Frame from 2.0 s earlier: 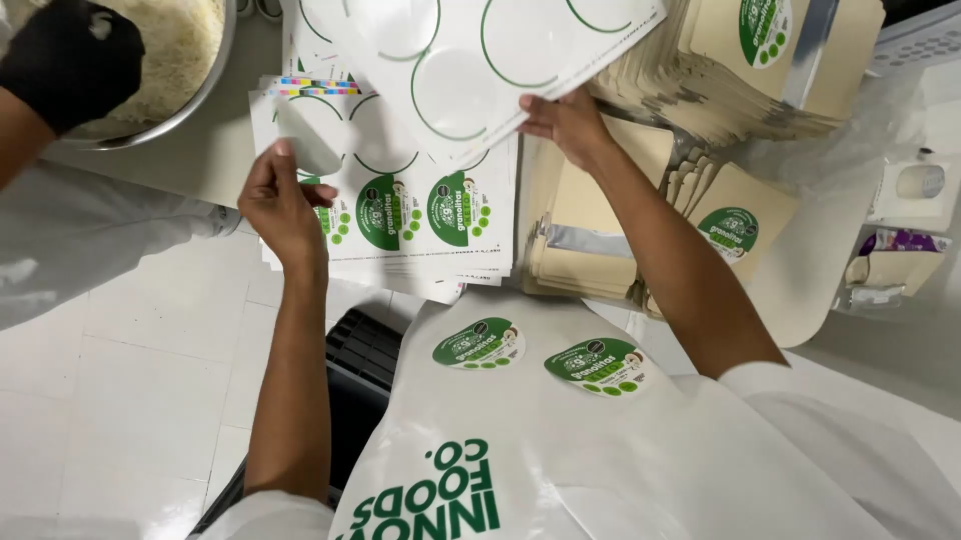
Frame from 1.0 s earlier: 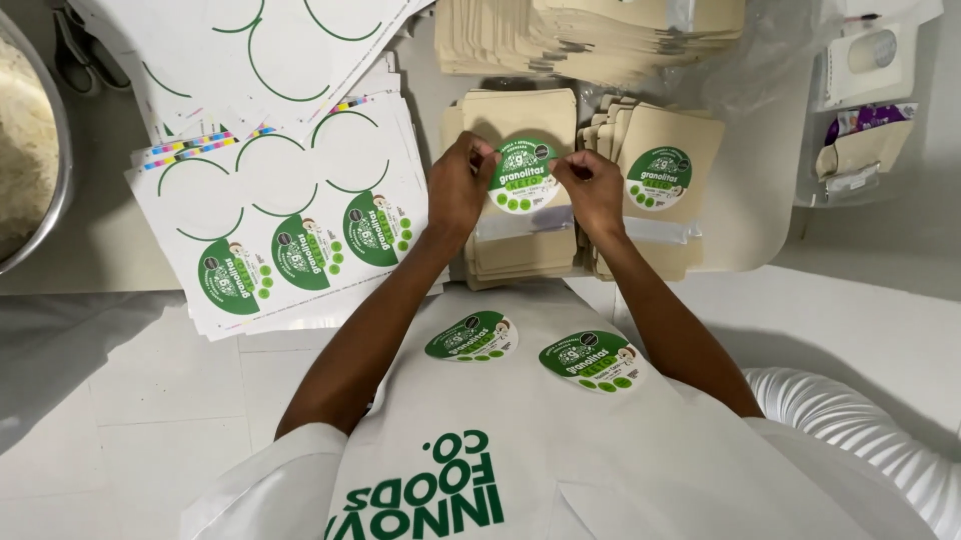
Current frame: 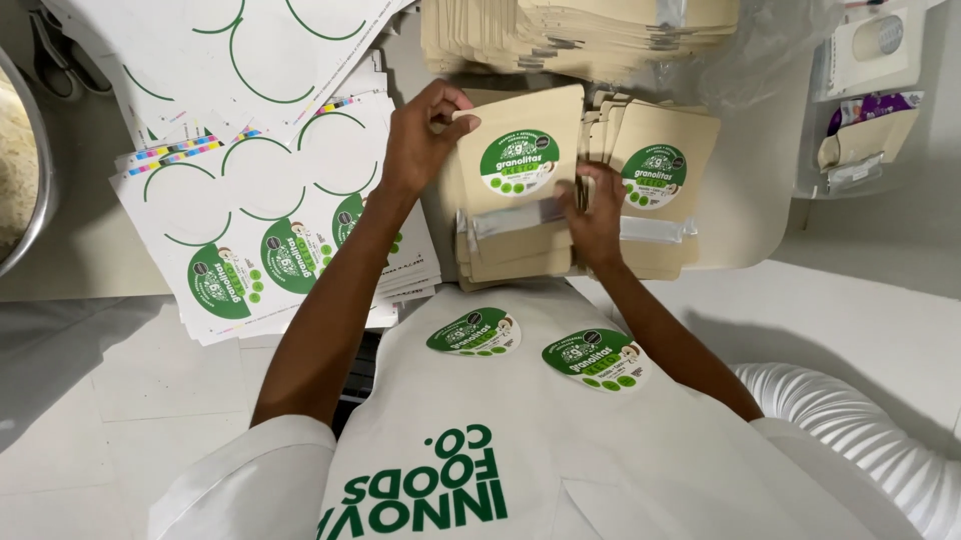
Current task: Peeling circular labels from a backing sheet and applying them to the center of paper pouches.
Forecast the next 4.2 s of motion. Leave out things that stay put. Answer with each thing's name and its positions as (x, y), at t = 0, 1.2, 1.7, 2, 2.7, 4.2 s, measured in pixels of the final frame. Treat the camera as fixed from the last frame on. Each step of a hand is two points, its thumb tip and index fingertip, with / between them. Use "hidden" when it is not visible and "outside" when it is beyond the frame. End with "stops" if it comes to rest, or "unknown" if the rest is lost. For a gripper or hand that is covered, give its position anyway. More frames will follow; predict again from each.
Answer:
round green and white label: (520, 162) (623, 169) (623, 169) (623, 169) hidden hidden
round green and white label: (473, 333) (498, 206) (489, 176) (492, 176) (643, 180) (643, 180)
round green and white label: (595, 360) (595, 360) (595, 360) (595, 360) (591, 334) (513, 188)
tan paper pouch: (520, 183) (625, 187) (625, 187) (625, 187) hidden hidden
tan paper pouch: hidden (494, 188) (494, 188) (496, 192) (647, 197) (643, 194)
left hand: (478, 120)/(467, 112) (471, 175)/(464, 192) (461, 151)/(438, 133) (453, 147)/(440, 127) (580, 312)/(587, 295) (462, 160)/(453, 151)
right hand: (559, 189)/(577, 171) (516, 180)/(519, 185) (510, 150)/(534, 155) (491, 236)/(491, 200) (656, 202)/(666, 199) (538, 204)/(575, 171)

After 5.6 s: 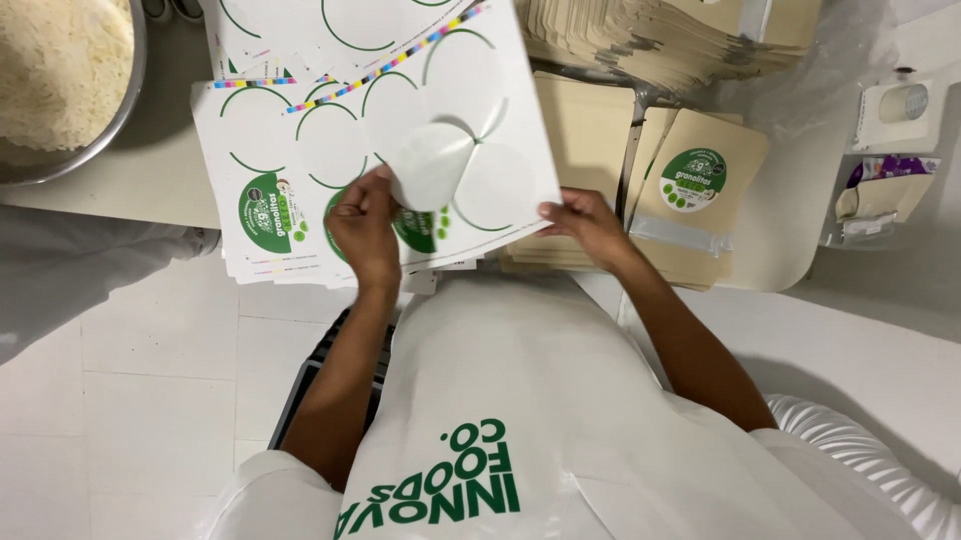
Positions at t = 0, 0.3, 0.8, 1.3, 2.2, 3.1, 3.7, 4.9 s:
white label backing sheet: (420, 153) (466, 162) (484, 160) (461, 150) (455, 56) (336, 5) stops
round green and white label: (429, 165) (607, 373) (608, 360) stops
round green and white label: (422, 225) (484, 202) (482, 200) (489, 356) (482, 329) (482, 329) (482, 329) (510, 296)
round green and white label: (339, 228) (420, 241) (417, 241) (414, 232) (323, 143) (571, 172) (590, 148) (711, 161)
left hand: (382, 169)/(389, 169) (583, 393)/(594, 391) (477, 220)/(475, 214) (458, 350)/(479, 329) (282, 165)/(295, 170) (538, 156)/(528, 162) (538, 111)/(546, 87) (522, 122)/(519, 123)
right hand: (538, 209)/(530, 195) (516, 210)/(527, 188) (510, 226)/(501, 205) (494, 228)/(493, 210) (465, 133)/(468, 106) (593, 168)/(598, 175) (610, 145)/(623, 137) (556, 259)/(555, 261)

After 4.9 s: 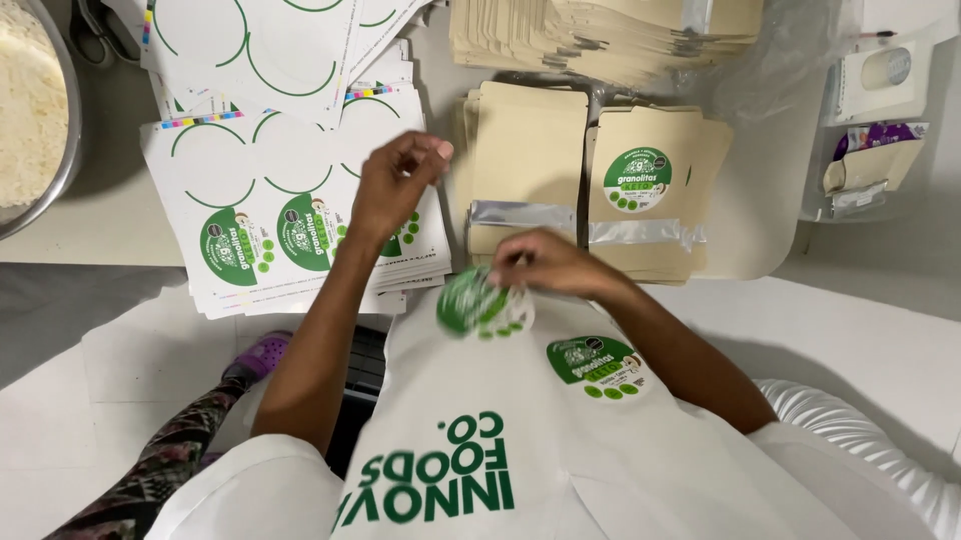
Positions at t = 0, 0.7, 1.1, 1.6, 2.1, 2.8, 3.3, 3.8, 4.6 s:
round green and white label: (596, 368) (596, 368) (596, 368) (596, 368) (599, 362) (539, 187) (529, 156) (526, 156) (649, 188)
round green and white label: (485, 305) (527, 160) (524, 160) (538, 196) (649, 184) (651, 183) (651, 183) (651, 183) hidden
round green and white label: (399, 229) (399, 229) (399, 229) (399, 229) (399, 229) (399, 229) (399, 229) (399, 229) (377, 214)
tan paper pouch: (527, 170) (527, 170) (527, 170) (537, 201) (650, 192) (654, 195) (654, 195) (654, 195) hidden
tan paper pouch: hidden hidden hidden (526, 173) (526, 173) (526, 173) (526, 173) (526, 173) (653, 205)
left hand: (445, 149)/(445, 147) (515, 136)/(503, 135) (493, 116)/(485, 77) (516, 138)/(511, 125) (603, 373)/(593, 356) (504, 183)/(492, 191) (502, 143)/(492, 144) (486, 121)/(485, 70) (431, 265)/(424, 230)
right hand: (496, 282)/(496, 283) (552, 147)/(562, 150) (500, 214)/(494, 173) (634, 181)/(628, 171) (691, 210)/(722, 192) (565, 181)/(569, 181) (562, 150)/(570, 155) (519, 234)/(512, 196) (644, 192)/(649, 184)

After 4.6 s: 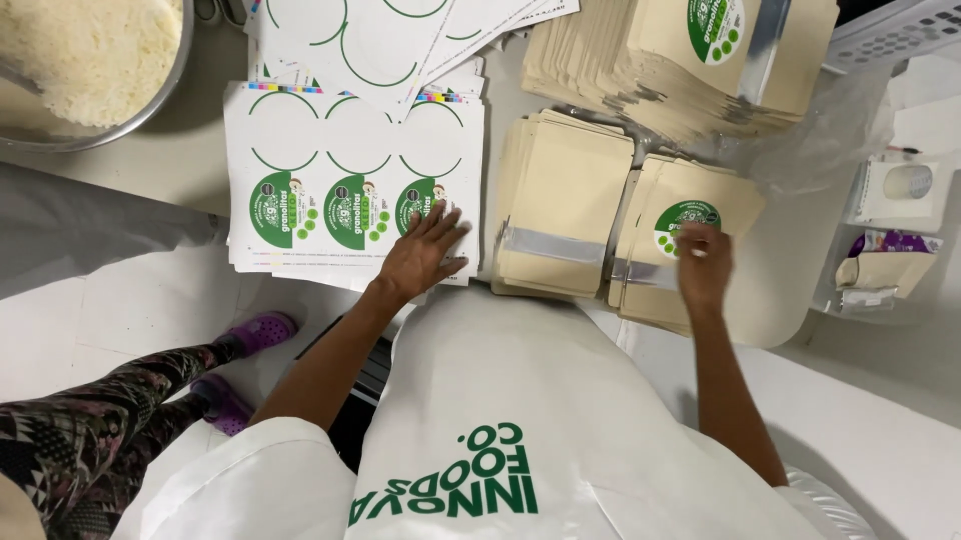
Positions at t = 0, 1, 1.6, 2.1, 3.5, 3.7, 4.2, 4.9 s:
white label backing sheet: (357, 174) (350, 180) (400, 196) (510, 174) (502, 179) (494, 180) (538, 102) (539, 32)
round green and white label: (422, 207) (420, 209) (458, 223) (526, 218) (559, 408) stops
round green and white label: (356, 212) (353, 215) (402, 231) (506, 207) (471, 348) stops
round green and white label: (282, 208) (279, 221) (331, 239) (438, 239) (433, 244) (431, 248) (425, 204) (435, 155)
left hand: (465, 261)/(466, 228) (460, 246)/(460, 240) (472, 243)/(471, 232) (513, 255)/(522, 243) (463, 309)/(467, 268) (449, 276)/(436, 244) (411, 243)/(408, 219) (432, 188)/(413, 141)
right hand: (676, 236)/(682, 229) (526, 237)/(519, 244) (482, 244)/(475, 232) (604, 242)/(602, 236) (517, 254)/(516, 247) (476, 268)/(475, 257) (450, 241)/(443, 204) (436, 172)/(436, 140)

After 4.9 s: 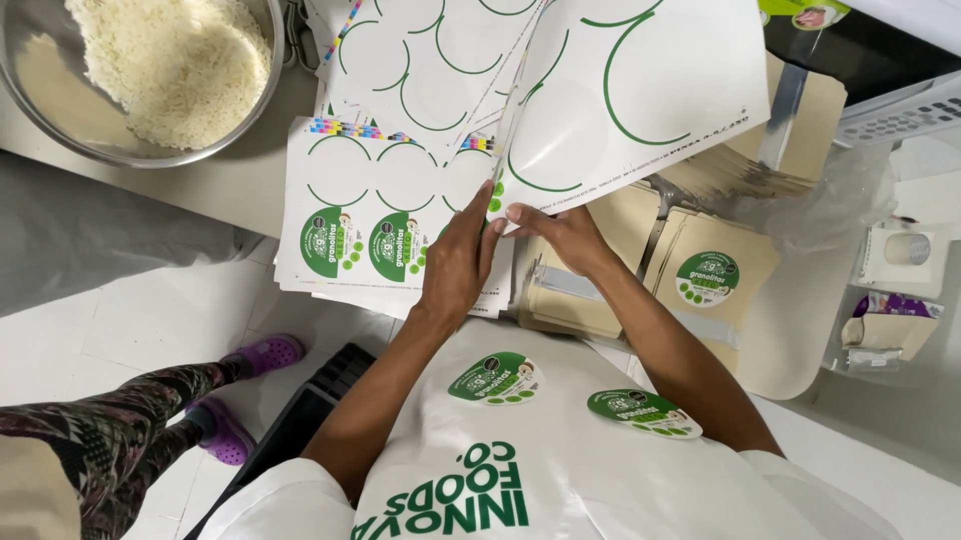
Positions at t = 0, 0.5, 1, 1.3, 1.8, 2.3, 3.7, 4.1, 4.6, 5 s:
white label backing sheet: (601, 98) (554, 114) (587, 82) (571, 66) (625, 70) (476, 53) (468, 69) stops
round green and white label: (494, 195) (477, 184) (486, 171) (477, 169) (472, 180) (366, 147) (608, 236) (613, 232) (609, 236) (622, 242)
tan paper pouch: (593, 262) (593, 262) (593, 262) (593, 262) (593, 262) (593, 262) (593, 262) (593, 262) (593, 262) (667, 245)
left hand: (503, 224)/(489, 182) (508, 220)/(492, 187) (495, 211)/(486, 174) (510, 213)/(485, 167) (472, 199)/(476, 189) (361, 195)/(345, 165) (603, 217)/(593, 213) (584, 189)/(591, 165) (586, 186)/(593, 169) (616, 191)/(613, 179)
right hand: (507, 210)/(504, 182) (509, 202)/(502, 182) (498, 199)/(494, 183) (502, 187)/(496, 187) (518, 192)/(511, 181) (520, 131)/(518, 138) (634, 235)/(639, 240) (581, 266)/(583, 230) (598, 293)/(602, 260) (641, 268)/(691, 248)

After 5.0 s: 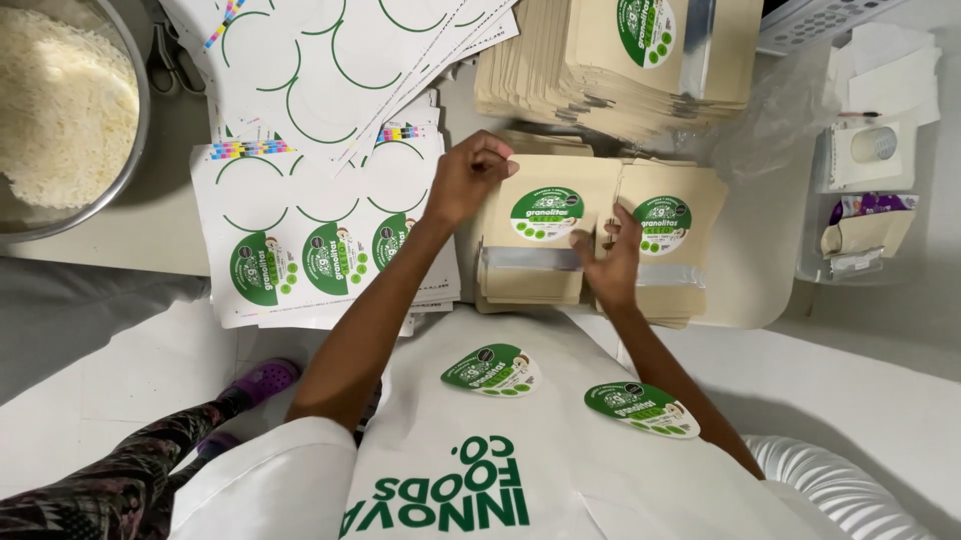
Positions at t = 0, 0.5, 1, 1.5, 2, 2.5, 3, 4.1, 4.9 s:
round green and white label: (641, 409) (641, 409) (641, 409) (641, 409) (641, 409) (641, 409) (630, 397) (537, 206) (552, 211)
round green and white label: (490, 370) (490, 370) (490, 370) (525, 240) (536, 209) (535, 211) (676, 218) (674, 228) (674, 228)
round green and white label: (547, 214) (652, 228) (652, 228) (652, 228) (652, 228) (652, 228) hidden hidden hidden
tan paper pouch: (544, 229) (654, 241) (654, 241) (654, 241) (654, 241) (654, 241) hidden hidden hidden
tan paper pouch: hidden (533, 220) (533, 220) (533, 220) (533, 220) (533, 220) (670, 234) (672, 243) (672, 243)
left hand: (517, 168)/(512, 156) (437, 277)/(431, 275) (456, 224)/(464, 248) (466, 201)/(478, 230) (511, 197)/(503, 205) (494, 165)/(504, 143) (632, 393)/(620, 391) (513, 194)/(502, 201) (508, 173)/(500, 157)
right hand: (572, 238)/(619, 206) (608, 254)/(610, 244) (505, 296)/(510, 313) (551, 213)/(546, 219) (561, 192)/(570, 199) (529, 270)/(522, 242) (700, 257)/(708, 244) (554, 198)/(564, 200) (579, 232)/(594, 244)

